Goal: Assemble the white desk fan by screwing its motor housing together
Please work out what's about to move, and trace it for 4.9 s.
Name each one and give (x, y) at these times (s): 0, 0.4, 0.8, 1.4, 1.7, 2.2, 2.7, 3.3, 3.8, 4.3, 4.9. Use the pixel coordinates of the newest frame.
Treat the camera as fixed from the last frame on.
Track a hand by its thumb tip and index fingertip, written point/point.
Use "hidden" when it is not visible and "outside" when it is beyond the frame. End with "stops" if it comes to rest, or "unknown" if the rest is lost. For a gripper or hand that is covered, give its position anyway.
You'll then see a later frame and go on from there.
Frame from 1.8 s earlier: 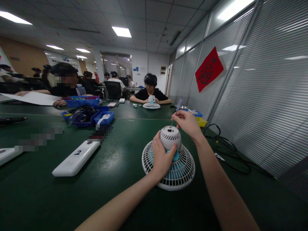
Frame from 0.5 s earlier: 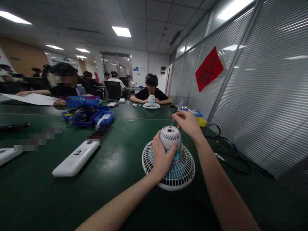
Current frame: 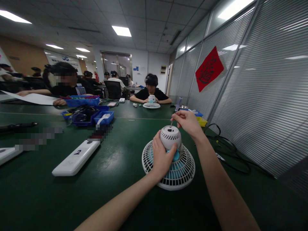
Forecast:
purple-handled screwdriver: (176, 112) (177, 111) (177, 111) (177, 111) (177, 111) (177, 112) (178, 111) (178, 107) (181, 106) (179, 108) (177, 110)
left hand: (173, 144)/(160, 131) (173, 144)/(160, 131) (173, 144)/(161, 131) (173, 144)/(161, 131) (172, 144)/(160, 131) (173, 144)/(160, 131) (173, 144)/(161, 131) (173, 144)/(161, 132) (171, 141)/(162, 130) (169, 135)/(166, 142) (167, 156)/(165, 159)
right hand: (171, 115)/(172, 118) (173, 115)/(172, 117) (170, 115)/(174, 118) (172, 115)/(171, 118) (173, 115)/(172, 118) (171, 117)/(173, 119) (171, 118)/(171, 120) (173, 114)/(172, 120) (175, 114)/(175, 119) (176, 117)/(175, 123) (175, 118)/(175, 126)

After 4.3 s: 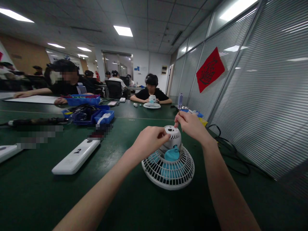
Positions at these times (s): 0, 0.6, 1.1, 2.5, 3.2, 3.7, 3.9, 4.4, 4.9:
purple-handled screwdriver: (180, 108) (178, 110) (179, 110) (180, 125) (180, 128) (189, 126) (194, 124) (194, 124) (187, 126)
round teal cap: (172, 155) (172, 155) (170, 154) (170, 128) (171, 130) stops
left hand: (170, 135)/(166, 142) (167, 156)/(165, 160) (163, 155)/(162, 159) (161, 128)/(163, 127) (159, 134)/(165, 129) (159, 133)/(166, 129) (161, 130)/(167, 129) (166, 134)/(171, 132) (166, 135)/(172, 133)
right hand: (176, 117)/(176, 123) (176, 118)/(176, 126) (177, 118)/(176, 126) (172, 126)/(177, 126) (173, 128)/(179, 127) (176, 123)/(186, 124) (179, 122)/(190, 123) (178, 124)/(189, 125) (177, 127)/(187, 127)

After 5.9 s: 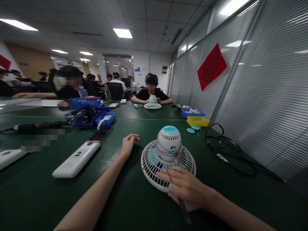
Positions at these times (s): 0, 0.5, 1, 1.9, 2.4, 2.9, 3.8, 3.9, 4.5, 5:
white desk fan: (169, 159) (154, 102) stops
white desk fan: (153, 103) (153, 103) (153, 103) (153, 103) (144, 122) (144, 123) (160, 142) (160, 142) (161, 154) (161, 154)
purple-handled screwdriver: (180, 198) (166, 140) (177, 140) (166, 125) (159, 122) (154, 121) (182, 126) (184, 125) (182, 128) (175, 127)
left hand: (136, 137)/(139, 136) (134, 138)/(138, 137) (134, 133)/(134, 144) (129, 137)/(130, 145) (129, 137)/(131, 145) (129, 137)/(132, 145) (143, 132)/(147, 132) (145, 133)/(149, 131) (145, 134)/(147, 136) (154, 129)/(153, 136)
right hand: (168, 197)/(165, 195) (167, 137)/(164, 135) (175, 132)/(176, 139) (161, 120)/(159, 127) (156, 122)/(155, 124) (152, 123)/(152, 124) (177, 126)/(176, 132) (180, 125)/(178, 130) (176, 129)/(177, 137) (174, 131)/(171, 132)

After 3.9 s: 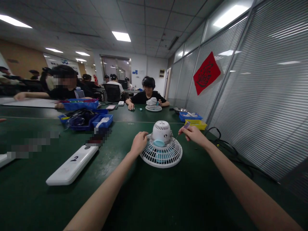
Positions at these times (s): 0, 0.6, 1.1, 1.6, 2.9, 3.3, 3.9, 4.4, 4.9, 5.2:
white desk fan: (161, 146) (162, 157) (162, 157) (165, 168) stops
purple-handled screwdriver: (184, 128) (183, 131) (176, 130) hidden hidden (177, 125) (179, 129) (179, 127) (185, 114) (179, 113)
white plastic bracket: hidden hidden hidden hidden (153, 130) (154, 125) (156, 118) stops
small white knob: hidden hidden hidden hidden (180, 138) (166, 124) (165, 122) (163, 119) stops
left hand: (145, 136)/(149, 134) (145, 137)/(148, 139) (155, 132)/(153, 139) (165, 134)/(159, 139) (154, 130)/(152, 131) unknown
right hand: (181, 128)/(179, 134) (177, 133)/(178, 141) (174, 134)/(171, 135) (163, 135)/(168, 139) (177, 136)/(180, 140) (170, 127)/(170, 124) (176, 134)/(173, 133) (181, 115)/(178, 125) (176, 114)/(175, 116) (173, 116)/(174, 120)

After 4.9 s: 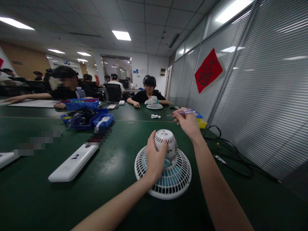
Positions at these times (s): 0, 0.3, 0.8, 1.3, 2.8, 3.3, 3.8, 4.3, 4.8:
purple-handled screwdriver: (183, 112) (177, 112) (175, 113) (171, 113) stops
left hand: (163, 140)/(155, 132) (169, 146)/(155, 132) (171, 143)/(158, 132) stops
right hand: (174, 113)/(173, 114) (171, 114)/(172, 118) (169, 116)/(170, 120) (166, 117)/(166, 121) (166, 117)/(167, 120) (167, 117)/(167, 120) (168, 117)/(166, 119) (165, 118)/(168, 120) (168, 117)/(166, 119)

